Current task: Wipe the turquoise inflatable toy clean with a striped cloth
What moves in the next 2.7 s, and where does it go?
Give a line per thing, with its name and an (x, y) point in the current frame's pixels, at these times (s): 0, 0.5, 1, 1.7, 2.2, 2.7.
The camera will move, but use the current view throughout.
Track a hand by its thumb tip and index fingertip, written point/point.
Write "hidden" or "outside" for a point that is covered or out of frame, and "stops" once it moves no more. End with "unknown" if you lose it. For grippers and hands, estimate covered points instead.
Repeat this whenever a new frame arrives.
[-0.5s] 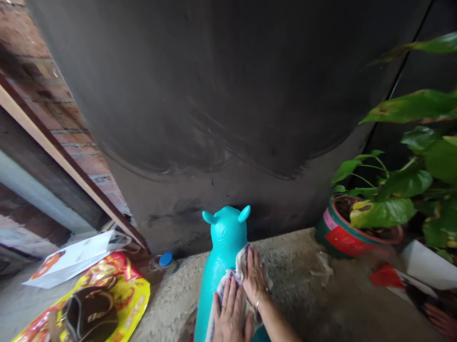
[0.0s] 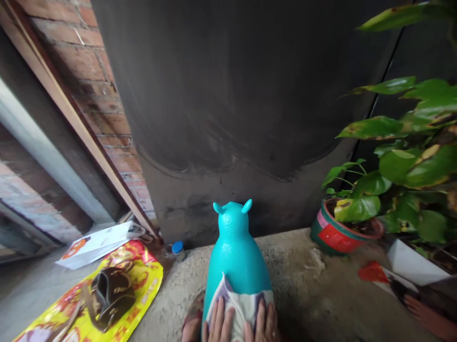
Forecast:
white and purple striped cloth: (239, 312) (237, 292) (238, 315) (240, 313) (236, 250) (238, 296)
right hand: (247, 318)/(258, 303) (256, 258)/(257, 254) (257, 304)/(251, 312) (265, 276)/(263, 282) (265, 250)/(263, 252) (256, 285)/(250, 273)

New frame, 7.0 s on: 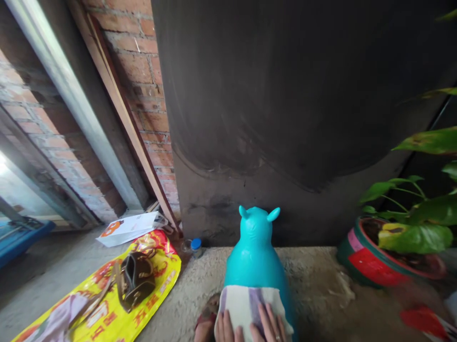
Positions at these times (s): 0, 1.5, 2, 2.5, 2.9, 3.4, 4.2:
white and purple striped cloth: (248, 309) (258, 272) (267, 280) (261, 291) (255, 274) (256, 303) (255, 322)
right hand: (255, 330)/(248, 323) (272, 260)/(272, 252) (283, 280)/(286, 276) (269, 294)/(277, 282) (262, 274)/(271, 263) (262, 313)/(272, 297) outside/(271, 317)

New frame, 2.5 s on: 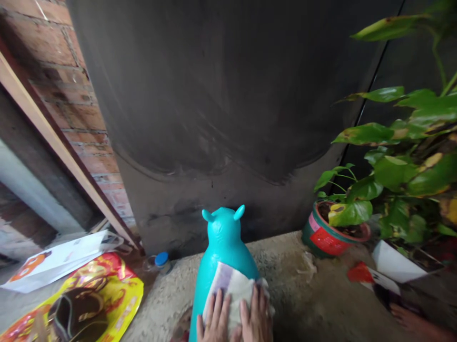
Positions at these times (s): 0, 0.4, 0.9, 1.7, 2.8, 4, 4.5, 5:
white and purple striped cloth: (236, 295) (229, 280) (231, 310) (230, 331) (223, 319) (217, 306) (225, 323) (231, 320)
right hand: (243, 297)/(251, 281) (235, 278)/(244, 264) (237, 319)/(247, 298) outside/(246, 320) (224, 340)/(222, 299) (193, 340)/(197, 304) outside/(225, 315) (245, 334)/(248, 307)

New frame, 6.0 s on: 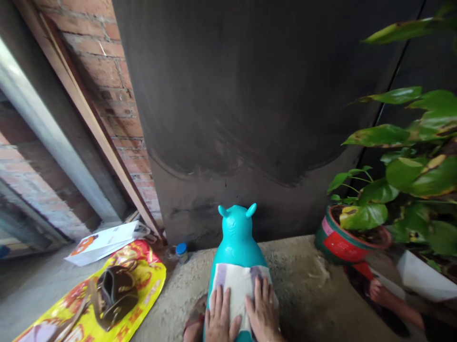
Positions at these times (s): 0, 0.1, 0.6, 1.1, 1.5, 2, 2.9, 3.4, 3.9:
white and purple striped cloth: (239, 293) (238, 293) (236, 296) (246, 313) (241, 252) (241, 297) (242, 293) (240, 284) hidden
left hand: (233, 319)/(226, 293) (233, 319)/(226, 293) (228, 308)/(236, 277) (221, 306)/(229, 300) (213, 263)/(223, 255) (223, 314)/(221, 288) (238, 312)/(234, 289) (227, 305)/(235, 282) unknown
right hand: (249, 299)/(256, 281) (251, 286)/(257, 272) (253, 293)/(248, 298) (269, 291)/(262, 291) (272, 253)/(266, 256) (263, 289)/(259, 274) (247, 305)/(251, 288) (252, 235)/(260, 229) (256, 211)/(256, 212)

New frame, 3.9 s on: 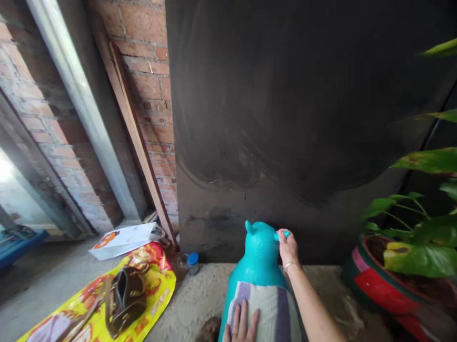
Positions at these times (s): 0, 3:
right hand: (278, 229)/(277, 230) outside/(271, 326)

